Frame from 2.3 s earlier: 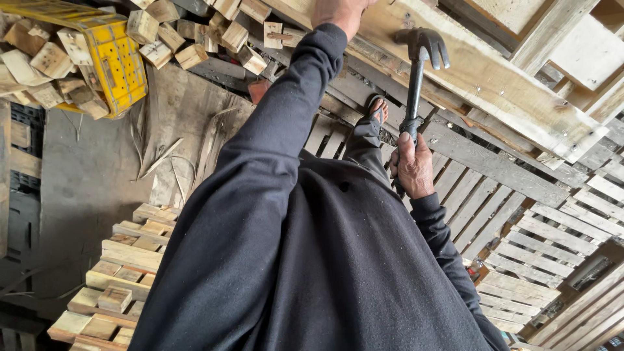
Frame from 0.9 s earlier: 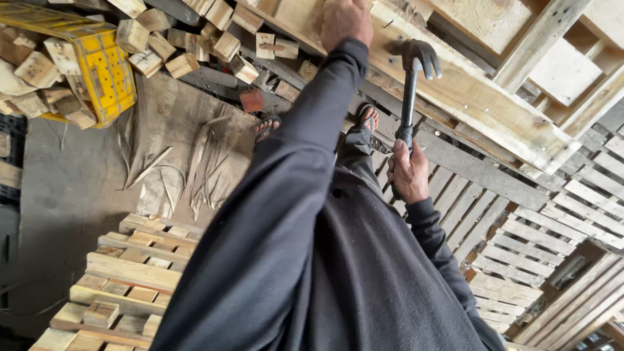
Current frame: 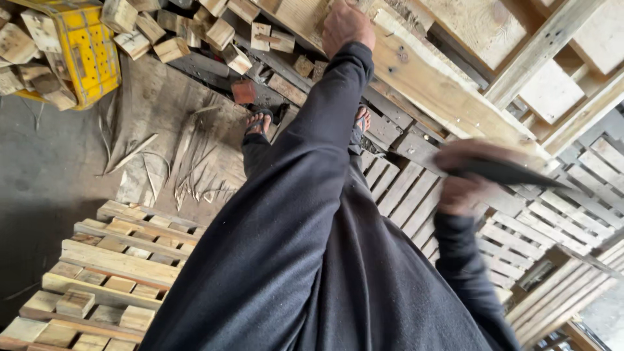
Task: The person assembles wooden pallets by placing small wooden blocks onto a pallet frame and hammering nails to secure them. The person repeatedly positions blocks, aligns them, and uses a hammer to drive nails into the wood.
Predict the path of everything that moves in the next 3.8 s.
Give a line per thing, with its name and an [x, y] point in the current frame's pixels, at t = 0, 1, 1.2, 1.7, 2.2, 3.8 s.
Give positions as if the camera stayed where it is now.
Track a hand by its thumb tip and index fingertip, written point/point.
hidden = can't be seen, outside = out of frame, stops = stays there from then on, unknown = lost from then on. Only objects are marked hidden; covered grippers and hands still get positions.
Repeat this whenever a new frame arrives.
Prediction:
claw hammer: [507, 174] [474, 142] [465, 58] [439, 70] [433, 124] [426, 133]
left hand: outside/[346, 12] outside outside outside outside [405, 66]/[406, 60]
right hand: [468, 151]/[458, 131] [467, 129]/[459, 121] [445, 127]/[438, 130] [415, 131]/[412, 128] [411, 166]/[406, 169] [398, 170]/[393, 169]

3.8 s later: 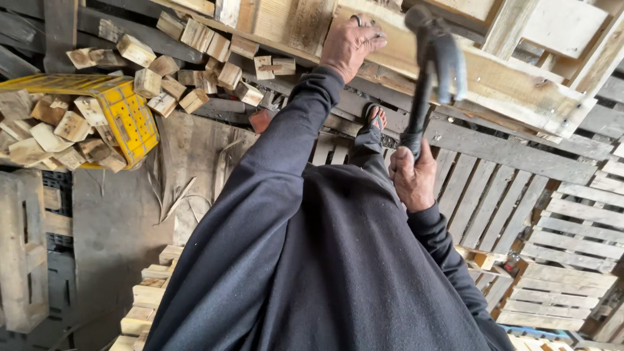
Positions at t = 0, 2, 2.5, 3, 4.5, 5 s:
claw hammer: [422, 98] [592, 174] hidden hidden outside outside
long wooden plank with blocks: [473, 76] [473, 76] [473, 76] [473, 76] [430, 59] [435, 53]
right hand: [402, 143]/[400, 145] [539, 166]/[524, 156] unknown

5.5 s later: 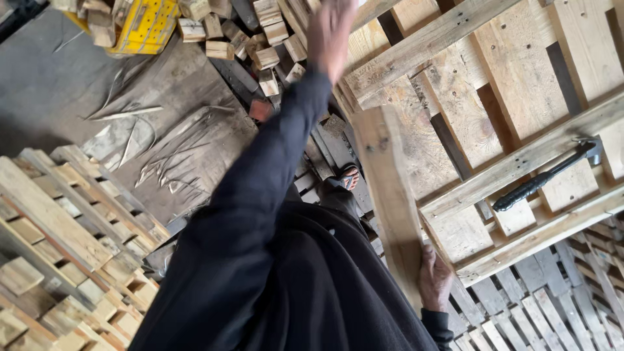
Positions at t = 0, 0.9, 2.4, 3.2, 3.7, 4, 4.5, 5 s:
long wooden plank with blocks: [395, 205] [244, 194] outside outside outside stops
right hand: [428, 246]/[420, 261] [278, 182]/[271, 171] outside outside outside outside outside outside/[17, 146]

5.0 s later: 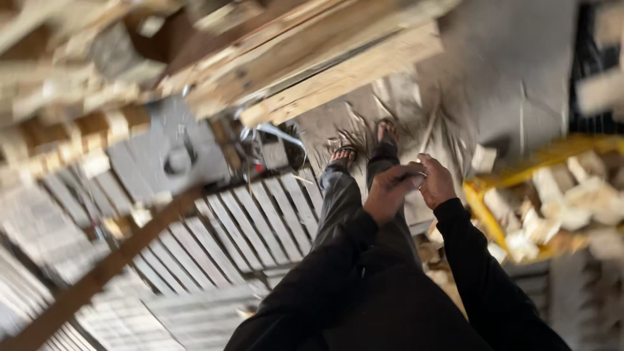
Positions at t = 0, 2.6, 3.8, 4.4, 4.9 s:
pale wooden block: hidden [451, 249] outside hidden hidden
left hand: [416, 180]/[423, 168] [456, 258]/[462, 249] outside [395, 260]/[396, 256] [421, 226]/[443, 233]
right hand: [426, 153]/[416, 155] [454, 264]/[448, 260] outside [417, 285]/[419, 282] [404, 231]/[399, 221]

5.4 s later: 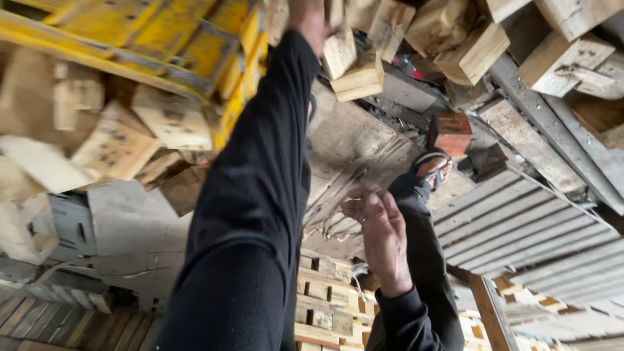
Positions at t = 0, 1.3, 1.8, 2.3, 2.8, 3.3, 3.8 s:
wooden block with a knot: [330, 15] outside outside outside outside outside outside
right hand: [371, 199]/[359, 184] outside unknown

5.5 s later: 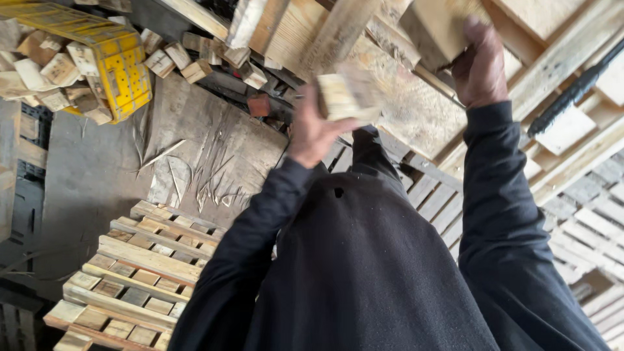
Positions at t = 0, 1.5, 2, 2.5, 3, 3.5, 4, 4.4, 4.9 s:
claw hammer: [583, 86] [569, 164] [585, 294] [618, 277] [616, 262] [565, 191] [499, 159] [425, 158] [422, 170]
wooden block with a knot: [343, 96] [395, 107] [397, 104] [398, 105] [400, 105] [396, 103] [398, 100] [397, 102] [389, 84]
thin broken wood scrap: [367, 90] [412, 104] [415, 103] [415, 103] [418, 103] [417, 104] [421, 101] [446, 93] [446, 93]
left hand: [360, 123]/[331, 78] [378, 113]/[405, 79] [382, 107]/[407, 78] [381, 107]/[404, 78] [384, 105]/[406, 81] [381, 103]/[408, 78] [384, 102]/[410, 73] [380, 105]/[412, 68] [393, 123]/[372, 61]
right hand: [473, 22]/[456, 22] [531, 167]/[518, 165] [513, 260]/[511, 246] [518, 257]/[517, 239] [517, 244]/[517, 230] [475, 208]/[469, 204] [441, 184]/[445, 189] [403, 186]/[410, 186] [396, 196]/[400, 200]

